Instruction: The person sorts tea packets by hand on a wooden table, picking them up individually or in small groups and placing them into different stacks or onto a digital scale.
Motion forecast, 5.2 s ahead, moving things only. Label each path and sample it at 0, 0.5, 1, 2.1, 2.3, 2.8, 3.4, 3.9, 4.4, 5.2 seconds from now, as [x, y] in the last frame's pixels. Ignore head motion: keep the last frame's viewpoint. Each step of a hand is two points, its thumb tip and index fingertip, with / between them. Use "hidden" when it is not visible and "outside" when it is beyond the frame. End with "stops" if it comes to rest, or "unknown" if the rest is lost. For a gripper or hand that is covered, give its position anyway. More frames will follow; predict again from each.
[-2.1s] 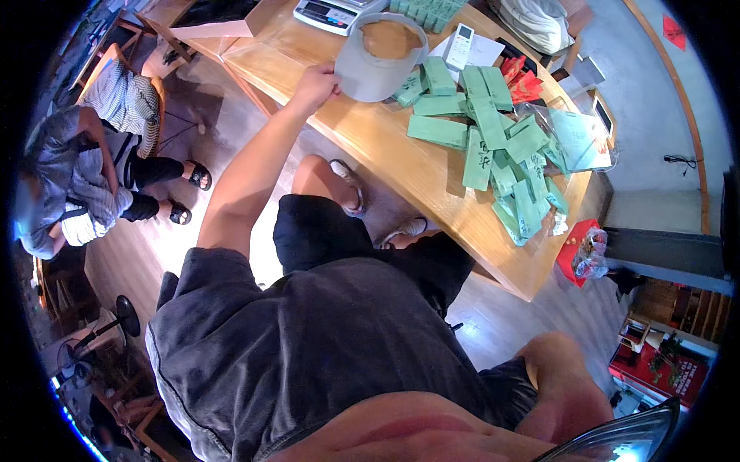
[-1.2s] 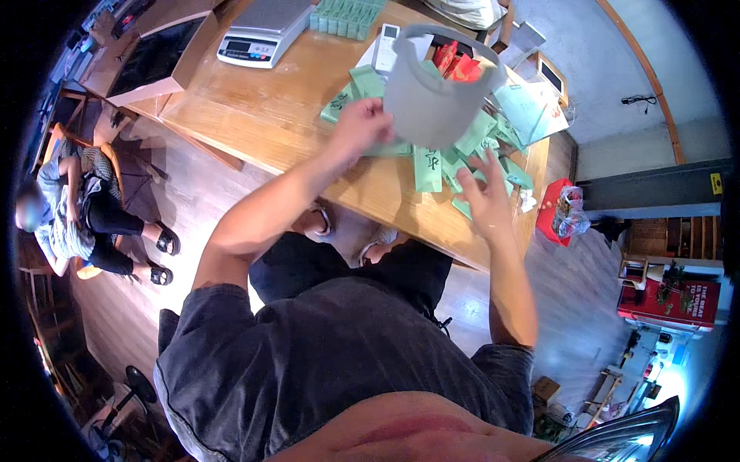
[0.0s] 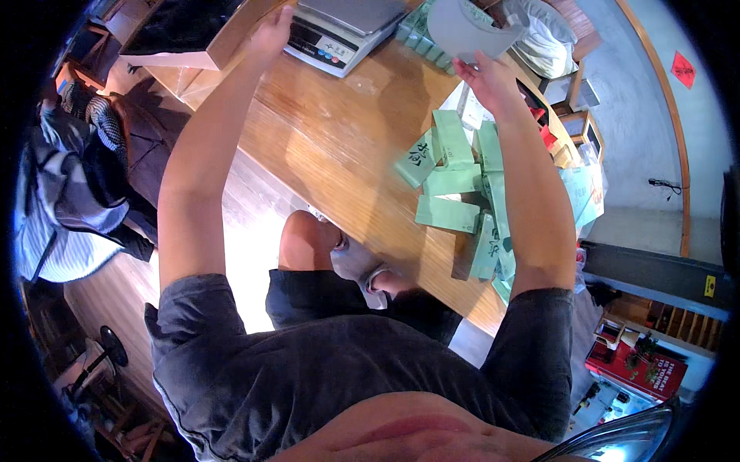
gray sun visor: [472, 28] [444, 21] stops
digital scale: [343, 28] [329, 26] [317, 19] [332, 117] [342, 110] [343, 123] stops
left hand: [291, 5]/[282, 10] [265, 20]/[260, 25] [265, 15]/[258, 16] [264, 123]/[266, 116] [274, 104]/[278, 103] [418, 94]/[414, 71] [392, 86]/[373, 73] [414, 98]/[411, 81] [408, 155]/[415, 115] [432, 188]/[421, 146]
right hand: [478, 48]/[470, 46] [348, 65]/[344, 53] [341, 61]/[334, 49] [340, 184]/[339, 166] [349, 184]/[342, 161] [473, 303]/[478, 294] [502, 304]/[518, 300] [505, 300]/[520, 295] [508, 295]/[523, 292] [511, 296]/[525, 290]

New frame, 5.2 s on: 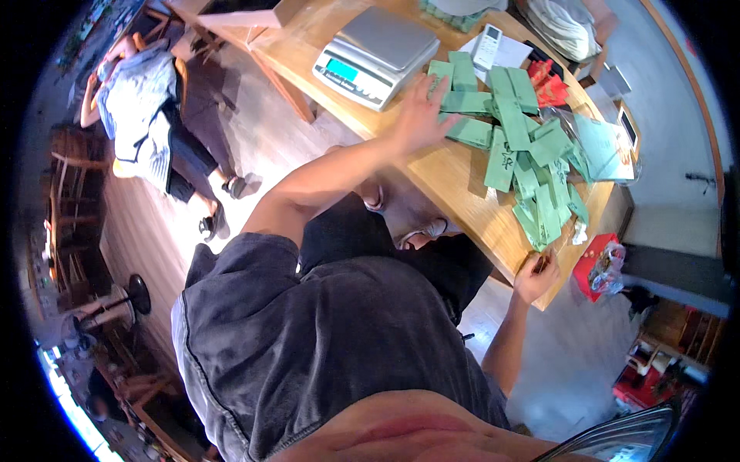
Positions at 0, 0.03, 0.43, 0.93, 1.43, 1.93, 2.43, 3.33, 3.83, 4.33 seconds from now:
green tea packet: [469, 132] [469, 132] [469, 132] [469, 132] [469, 132] [469, 132] [469, 132] [469, 132] [461, 137] [385, 23]
left hand: [453, 117]/[442, 78] [453, 121]/[442, 82] [452, 140]/[445, 105] [450, 140]/[447, 107] [444, 135]/[443, 106] [344, 202]/[342, 170] [288, 276]/[282, 256] [453, 147]/[464, 119] [445, 139]/[450, 117] [387, 27]/[380, 26]
right hand: [537, 254]/[552, 250] [538, 255]/[552, 251] [515, 260]/[529, 215] [470, 457]/[326, 343] [541, 257]/[548, 248] [543, 271]/[564, 268] stops

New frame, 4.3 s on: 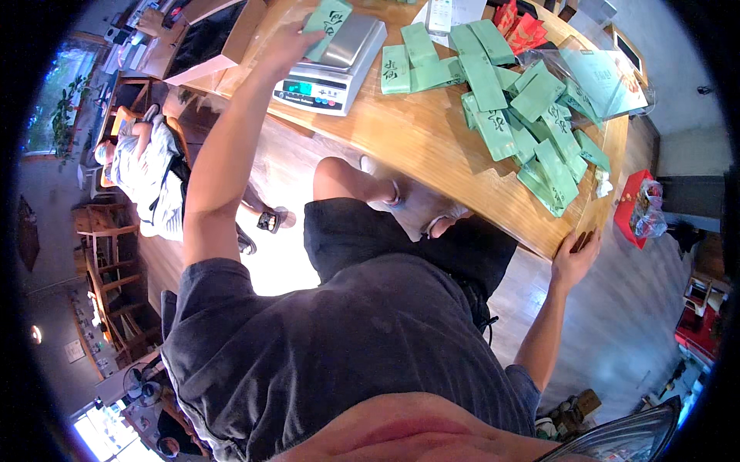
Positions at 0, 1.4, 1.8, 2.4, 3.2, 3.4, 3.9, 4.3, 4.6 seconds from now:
green tea packet: [325, 25] [304, 42] [304, 42] [426, 83] [433, 124] [435, 126] [427, 131] stops
left hand: [326, 29]/[323, 31] [292, 421]/[447, 348] [466, 319]/[503, 215] [441, 100]/[438, 54] [451, 143]/[439, 108] [451, 143]/[439, 108] [421, 141]/[407, 107] [372, 142]/[349, 113] [374, 140]/[349, 106]

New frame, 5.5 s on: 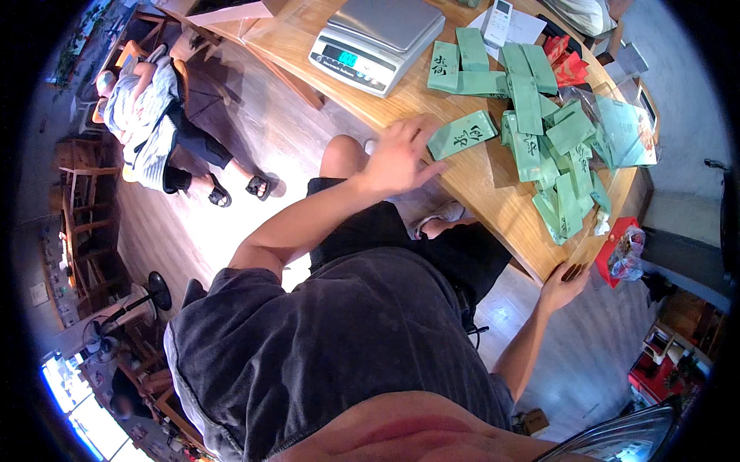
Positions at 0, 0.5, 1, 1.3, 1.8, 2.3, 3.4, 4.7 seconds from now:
green tea packet: [461, 135] [451, 100] [388, 3] [376, 9] [375, 9] [375, 9] [375, 9] [486, 71]
left hand: [442, 164]/[440, 119] [432, 118]/[434, 84] [385, 17]/outside [371, 10]/outside [457, 133]/[461, 100] [460, 135]/[460, 102] [434, 59]/[433, 27] [490, 88]/[478, 51]

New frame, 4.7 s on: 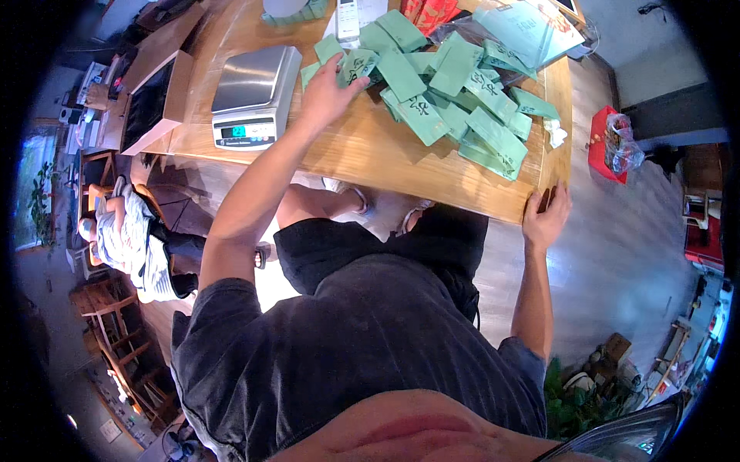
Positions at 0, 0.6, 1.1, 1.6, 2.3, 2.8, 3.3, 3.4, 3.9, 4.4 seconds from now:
green tea packet: [355, 67] [351, 96] stops
left hand: [364, 80]/[339, 54] [314, 273]/[306, 254] [321, 310]/[315, 297] [315, 316]/[311, 306] [285, 310]/[283, 306] [280, 289]/[282, 286] [336, 187]/[338, 166] [350, 217]/[353, 198] [325, 257]/[329, 251] [365, 254]/[368, 243]
right hand: [538, 193]/[561, 181] [538, 196]/[561, 184] [514, 268]/[541, 259] [463, 327]/[465, 323] [466, 321]/[467, 322] [461, 316]/[460, 316] [475, 303]/[469, 303] [476, 305]/[469, 305] [458, 261]/[451, 263] [429, 277]/[446, 256]

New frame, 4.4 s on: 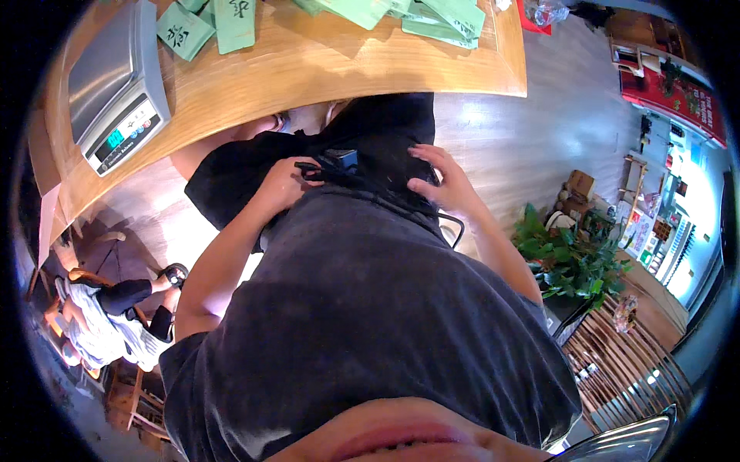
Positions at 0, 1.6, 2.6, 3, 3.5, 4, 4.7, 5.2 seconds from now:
green tea packet: [235, 22] outside [254, 32] [211, 82] [72, 97] [72, 92] [63, 87] [63, 107]
green tea packet: outside outside [274, 52] [214, 53] [70, 81] [72, 79] [65, 77] [67, 98]
green tea packet: [358, 8] [358, 8] [358, 8] outside outside outside [297, 16] [298, 20]
left hand: [323, 184]/[319, 171] [256, 15]/outside [229, 18]/[265, 21] [215, 78]/[218, 48] [73, 80]/[59, 99] [80, 90]/[61, 96] unknown
right hand: [410, 179]/[415, 149] [370, 12]/outside [321, 38]/[293, 18] [334, 14]/outside [326, 23]/outside [323, 29]/outside [307, 45]/outside [314, 54]/outside

